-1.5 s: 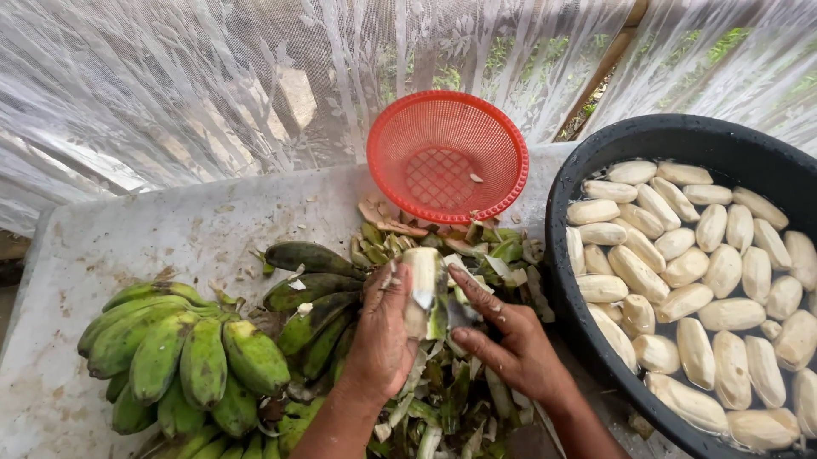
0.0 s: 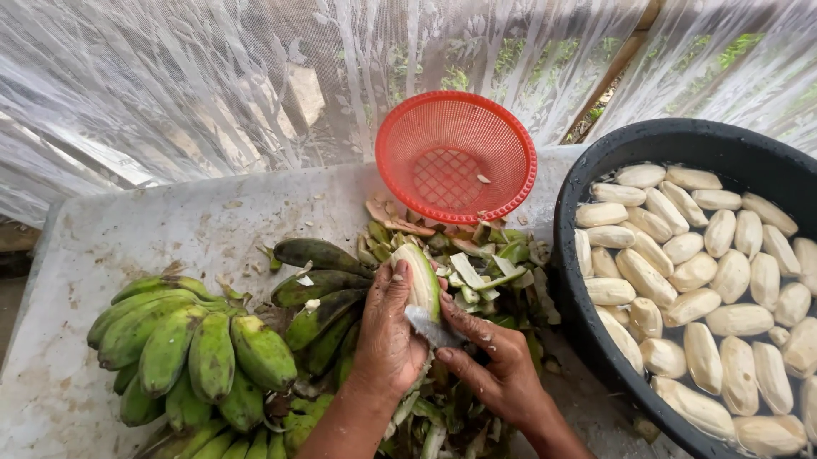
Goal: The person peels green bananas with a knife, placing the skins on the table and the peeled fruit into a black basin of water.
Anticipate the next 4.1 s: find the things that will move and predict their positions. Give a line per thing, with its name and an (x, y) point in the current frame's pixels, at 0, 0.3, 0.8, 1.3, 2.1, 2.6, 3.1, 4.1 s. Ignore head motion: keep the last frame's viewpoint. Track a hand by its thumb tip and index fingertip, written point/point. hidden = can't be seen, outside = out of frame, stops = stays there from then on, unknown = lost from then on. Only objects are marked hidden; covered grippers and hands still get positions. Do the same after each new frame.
partly peeled green banana: (417, 283) (422, 285) (425, 280) (426, 279) (437, 279) (429, 277) (448, 280) (453, 290)
metal knife: (446, 338) (464, 356) (460, 332) (462, 344) (500, 311) (495, 309) (482, 317) (505, 319)
left hand: (396, 265)/(417, 258) (399, 262)/(422, 254) (408, 267)/(419, 244) (412, 270)/(414, 243) (419, 276)/(418, 240) (404, 263)/(419, 238) (437, 278)/(454, 256) (447, 282)/(461, 255)
right hand: (441, 356)/(444, 305) (465, 348)/(447, 305) (457, 346)/(455, 286) (462, 323)/(456, 287) (513, 283)/(488, 310) (489, 306)/(493, 252) (471, 322)/(466, 262) (517, 296)/(487, 276)

